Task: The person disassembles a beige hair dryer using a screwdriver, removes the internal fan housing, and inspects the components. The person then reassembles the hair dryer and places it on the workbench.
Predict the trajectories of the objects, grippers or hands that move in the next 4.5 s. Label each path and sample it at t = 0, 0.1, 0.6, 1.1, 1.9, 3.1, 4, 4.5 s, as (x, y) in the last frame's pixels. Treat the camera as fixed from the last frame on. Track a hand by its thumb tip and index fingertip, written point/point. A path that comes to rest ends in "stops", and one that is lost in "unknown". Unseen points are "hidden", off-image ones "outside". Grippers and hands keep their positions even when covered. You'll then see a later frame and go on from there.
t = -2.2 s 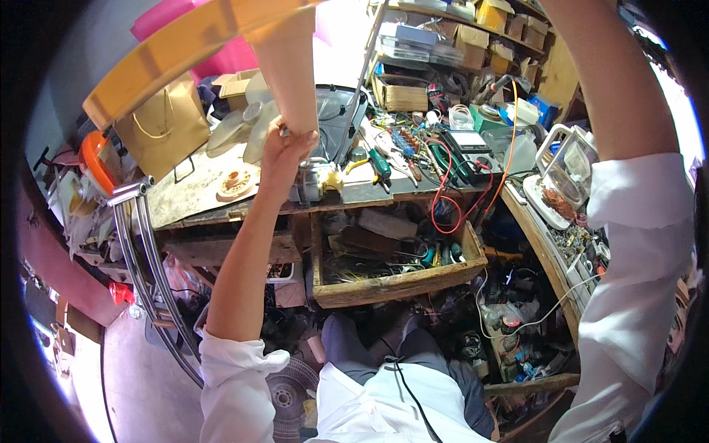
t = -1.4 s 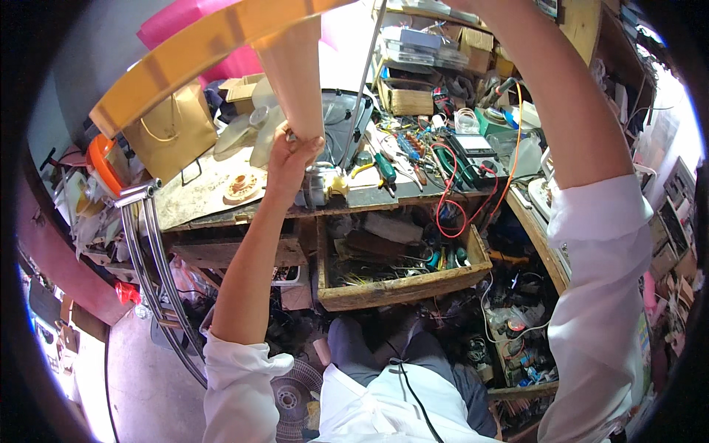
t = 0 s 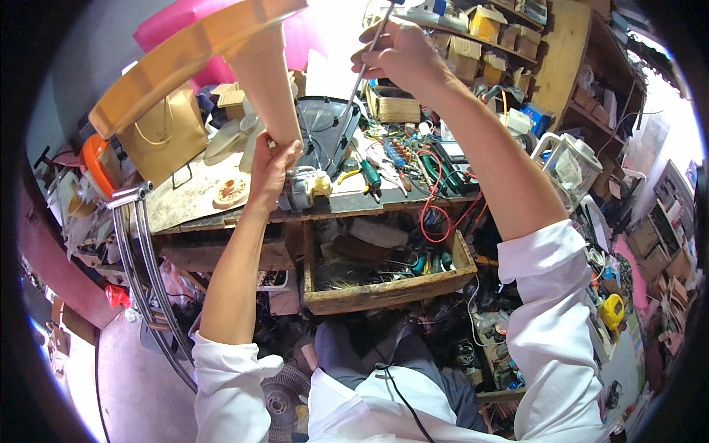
beige plastic fan base with neck: (244, 61) (243, 60) (255, 59) (252, 61) (262, 60) (242, 72) (166, 109) (126, 109)
long screwdriver with black and yellow handle: (374, 42) (376, 45) (419, 100) (440, 111) (451, 112) (353, 184) (331, 181) (313, 198)
metal fan motor with cord: (306, 188) (306, 188) (306, 188) (306, 188) (306, 188) (306, 188) (289, 191) (276, 226)
left hand: (297, 141)/(282, 130) (296, 142)/(280, 131) (303, 141)/(285, 130) (299, 140)/(282, 131) (294, 133)/(285, 129) (294, 137)/(275, 128) (256, 145)/(249, 138) (215, 149)/(210, 146)
right hand: (361, 54)/(360, 42) (365, 59)/(365, 48) (408, 100)/(411, 100) (426, 109)/(430, 108) (424, 118)/(428, 116) (326, 181)/(336, 168) (296, 194)/(324, 175) (285, 218)/(308, 199)

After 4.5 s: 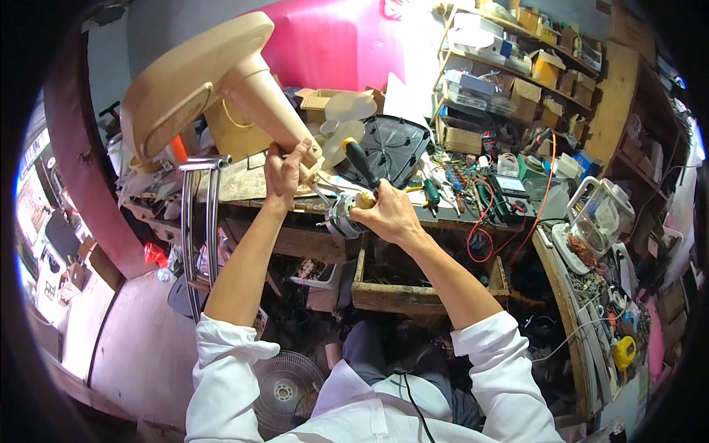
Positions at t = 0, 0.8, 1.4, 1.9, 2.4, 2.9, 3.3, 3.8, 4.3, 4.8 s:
beige plastic fan base with neck: (227, 86) (86, 136) (103, 201) (161, 265) (171, 218) (208, 257) (252, 263) (251, 267) (240, 241) (258, 118)
long screwdriver with black and yellow handle: (380, 199) (346, 246) (349, 253) (348, 256) (329, 291) (407, 287) (446, 311) (440, 316) (425, 319) (417, 332)
metal fan motor with cord: (347, 214) (323, 286) (319, 289) (310, 299) (303, 312) (283, 327) (319, 344) (309, 343) hidden hidden
flat metal link arm: hidden (144, 191) (159, 320) (220, 340) (191, 291) (267, 326) hidden hidden hidden hidden
left hand: (303, 141)/(296, 137) (140, 134)/(158, 139) (140, 249)/(161, 240) (191, 295)/(208, 277) (171, 230)/(201, 217) (254, 276)/(270, 271) (306, 304)/(303, 300) (307, 300)/(301, 300) (291, 289)/(302, 286) (293, 166)/(312, 174)
right hand: (353, 210)/(375, 201) (324, 268)/(344, 250) (324, 268)/(341, 253) (324, 278)/(341, 260) (316, 315)/(326, 291) (385, 306)/(392, 289) (425, 323)/(429, 313) (421, 321)/(425, 311) (426, 318)/(426, 308) (493, 330)/(451, 338)

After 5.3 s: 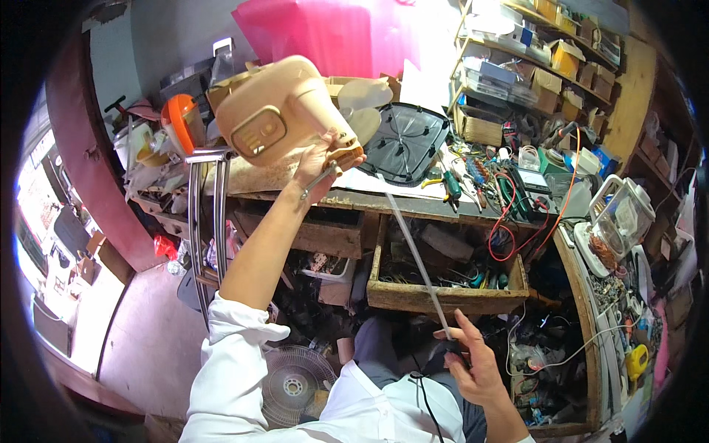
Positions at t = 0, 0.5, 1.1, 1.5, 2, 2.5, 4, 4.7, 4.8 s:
beige plastic fan base with neck: (290, 111) (279, 116) (284, 119) (288, 118) (292, 123) (288, 127) stops
long screwdriver with black and yellow handle: (427, 279) (400, 281) (405, 275) (425, 269) (428, 256) (433, 254) (423, 265) (439, 235) (440, 236)
flat metal link arm: (318, 179) (319, 179) (326, 182) (332, 188) (347, 186) (348, 194) hidden hidden hidden
left hand: (330, 129)/(349, 140) (329, 130)/(346, 139) (336, 132)/(352, 141) (345, 142)/(356, 152) (354, 147)/(363, 158) (351, 153)/(360, 164) (367, 184)/(367, 172) stops
right hand: (447, 359)/(458, 312) (425, 339)/(420, 307) (428, 336)/(426, 305) (459, 314)/(441, 287) (462, 306)/(461, 267) (453, 292)/(446, 277) (448, 310)/(444, 294) (480, 276)/(475, 258) (482, 274)/(480, 256)

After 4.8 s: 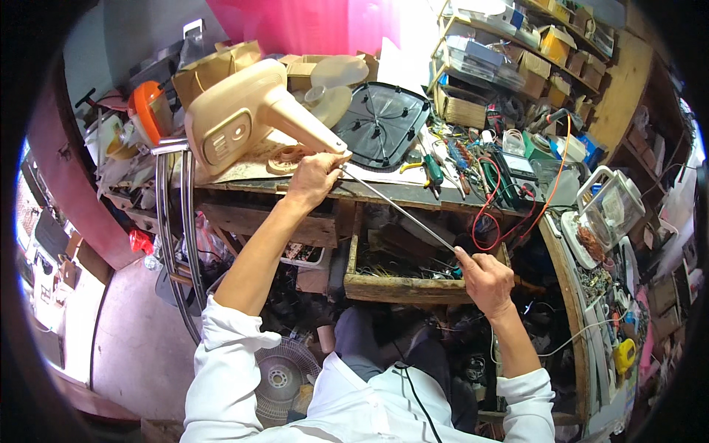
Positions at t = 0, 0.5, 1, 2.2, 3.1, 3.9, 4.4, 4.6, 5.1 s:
long screwdriver with black and yellow handle: (422, 225) (432, 229) (434, 223) (430, 222) (432, 222) (430, 223) (418, 257) stops
left hand: (342, 171)/(343, 157) (343, 173)/(348, 163) (340, 172)/(344, 164) (341, 172)/(343, 163) (344, 172)/(347, 162) (341, 171)/(346, 163) (355, 178)/(355, 171) (386, 220)/(388, 216) (380, 228)/(385, 231)
right hand: (467, 265)/(465, 247) (473, 258)/(483, 254) (511, 235)/(500, 250) (498, 251)/(489, 249) (495, 253)/(493, 244) (477, 265)/(479, 249) (465, 265)/(461, 259) (441, 221)/(442, 220) (400, 164)/(403, 159)

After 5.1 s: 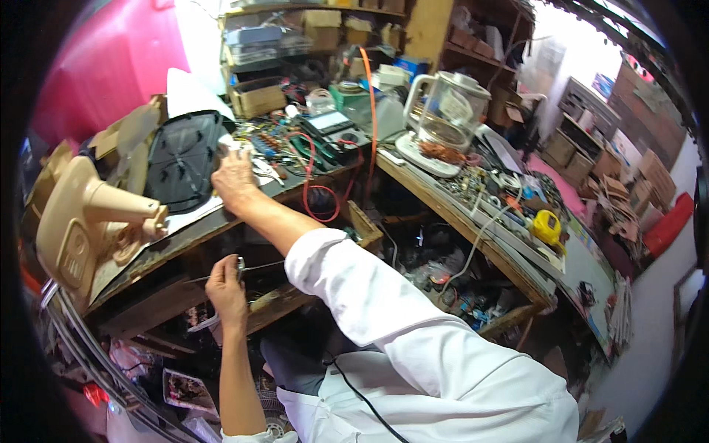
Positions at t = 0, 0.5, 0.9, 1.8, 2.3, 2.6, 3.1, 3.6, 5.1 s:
flat metal link arm: (240, 269) (227, 277) (241, 283) (253, 273) (265, 278) (279, 294) (273, 294) hidden (260, 286)
left hand: (229, 259)/(235, 258) (216, 258)/(228, 263) (226, 261)/(238, 269) (250, 270)/(254, 269) (260, 284)/(262, 276) (270, 300)/(270, 295) (268, 290)/(268, 287) (266, 290)/(268, 289) (243, 279)/(247, 278)
right hand: (221, 186)/(222, 179) (225, 249)/(226, 244) (237, 267)/(240, 261) (426, 204)/(426, 205) (458, 206)/(459, 207) (297, 300)/(298, 291) (367, 248)/(366, 248) (544, 208)/(544, 209) (269, 277)/(272, 274)

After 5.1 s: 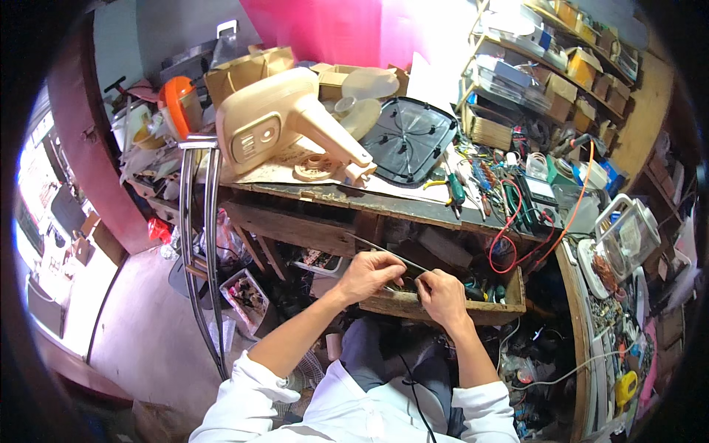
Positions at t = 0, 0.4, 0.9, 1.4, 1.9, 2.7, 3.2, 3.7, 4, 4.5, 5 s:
flat metal link arm: (408, 281) hidden hidden hidden hidden hidden (331, 273) (332, 270) (326, 266) (314, 259) (314, 275)
beige cup-shaped motor cover: (333, 346) (333, 346) (333, 346) (333, 346) (333, 346) (333, 346) (333, 346) (334, 353) (324, 350) (313, 296) (354, 259)
left hand: (401, 267)/(404, 268) (317, 189)/(315, 185) (312, 173)/(305, 170) (326, 141)/(309, 139) (291, 169)/(289, 164) (325, 375)/(323, 371) (339, 357)/(336, 358) (342, 352)/(340, 357) (325, 355)/(328, 356) (294, 316)/(293, 310) (299, 234)/(299, 228)
right hand: (419, 280)/(422, 279) (418, 282)/(422, 283) (417, 281)/(422, 284) (416, 280)/(421, 283) (424, 280)/(427, 281) (344, 275)/(350, 273) (347, 274)/(353, 272) (349, 273)/(354, 271) (345, 270)/(355, 271) (327, 269)/(338, 263) (361, 282)/(385, 227)

